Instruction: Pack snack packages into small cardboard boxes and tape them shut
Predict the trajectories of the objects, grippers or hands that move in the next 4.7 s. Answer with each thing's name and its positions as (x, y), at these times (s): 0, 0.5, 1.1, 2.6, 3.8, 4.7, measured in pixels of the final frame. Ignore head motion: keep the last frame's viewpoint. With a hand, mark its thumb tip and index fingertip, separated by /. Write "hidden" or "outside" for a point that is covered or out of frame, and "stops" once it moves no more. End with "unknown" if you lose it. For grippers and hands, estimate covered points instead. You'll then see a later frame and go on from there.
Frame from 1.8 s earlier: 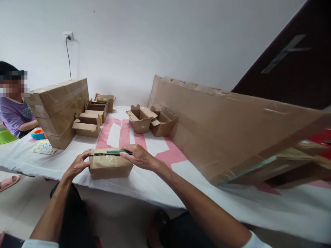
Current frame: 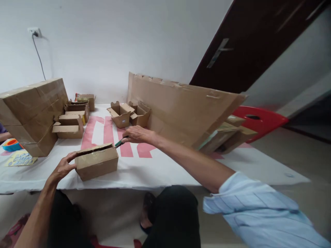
green-handled knife: (122, 142) (149, 158) (150, 165) stops
left hand: (81, 165)/(83, 155) (82, 162)/(83, 153) (81, 165)/(82, 154) (78, 157)/(80, 150) (85, 173)/(82, 149) (83, 172)/(75, 150)
right hand: (122, 141)/(127, 142) (153, 162)/(151, 160) (105, 160)/(103, 155) (91, 165)/(99, 169) (106, 166)/(110, 145) (105, 167)/(112, 147)

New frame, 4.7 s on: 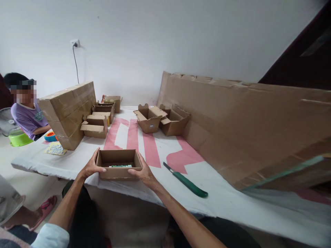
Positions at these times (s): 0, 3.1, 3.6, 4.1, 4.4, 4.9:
left hand: (106, 169)/(100, 147) (109, 171)/(101, 146) (108, 174)/(101, 146) (109, 167)/(106, 148) (112, 170)/(109, 148) (112, 162)/(109, 145)

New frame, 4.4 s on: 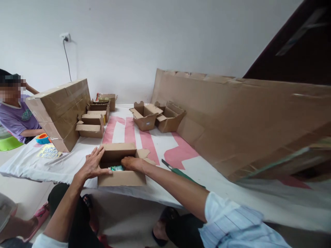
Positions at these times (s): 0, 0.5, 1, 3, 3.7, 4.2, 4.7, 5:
small green and white drink carton: (117, 168) hidden hidden (116, 135) (115, 137) (115, 137) (116, 132) (116, 131)
left hand: (112, 172)/(107, 149) (112, 164)/(107, 146) (110, 164)/(105, 144) (117, 141)/(116, 132) (118, 145)/(117, 133) (117, 145)/(117, 134) (117, 140)/(116, 128) (117, 141)/(116, 129)

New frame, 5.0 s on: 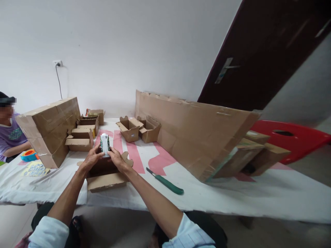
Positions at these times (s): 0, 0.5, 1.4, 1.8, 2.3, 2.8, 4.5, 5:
small brown cardboard box: (105, 175) (105, 175) (107, 174) (110, 171) stops
small green and white drink carton: (105, 145) (105, 145) (74, 157) (86, 152) (84, 149) (84, 147) hidden hidden
left hand: (106, 153)/(105, 142) (106, 153)/(105, 142) (78, 159)/(76, 156) (86, 157)/(85, 151) (88, 153)/(85, 150) (88, 151)/(84, 149) unknown
right hand: (108, 151)/(104, 148) (107, 152)/(103, 148) (112, 190)/(115, 185) (116, 185)/(113, 177) (117, 183)/(115, 175) (124, 182)/(120, 173) (128, 182)/(128, 170) (129, 183)/(128, 173)

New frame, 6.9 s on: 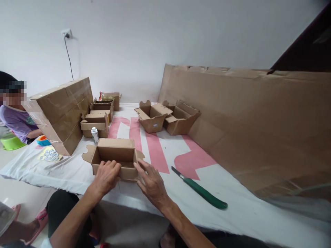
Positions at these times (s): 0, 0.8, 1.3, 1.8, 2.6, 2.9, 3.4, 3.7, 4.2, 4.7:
small brown cardboard box: (115, 160) (89, 138) (87, 139) stops
small cardboard box with blue sticker: (152, 117) (152, 117) (152, 117) (152, 117) (152, 117) (155, 112) (150, 121) (145, 158) (146, 165) (143, 161)
left hand: (118, 178)/(120, 171) (88, 148)/(90, 145) (86, 150)/(89, 140) (87, 146)/(86, 136) (94, 146)/(90, 136) (95, 151)/(93, 138) (120, 157)/(124, 145) (146, 156)/(140, 161) (139, 157)/(135, 157) unknown
right hand: (140, 175)/(133, 164) (145, 184)/(138, 175) unknown

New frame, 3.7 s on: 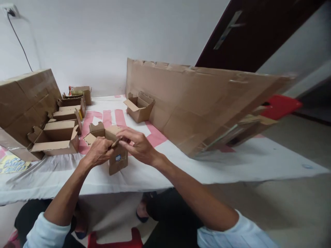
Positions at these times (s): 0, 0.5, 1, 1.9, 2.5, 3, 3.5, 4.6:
small cardboard box with blue sticker: (111, 149) (112, 155) (110, 153) (109, 153) (109, 154) (108, 154) (105, 156) (100, 156)
left hand: (114, 147)/(110, 153) (106, 149)/(105, 150) unknown
right hand: (121, 142)/(118, 144) (117, 164)/(119, 165) (113, 159)/(117, 161) (117, 153)/(114, 157) (118, 159)/(109, 158) (116, 164)/(106, 158) (118, 161)/(116, 150) (110, 165)/(108, 148)

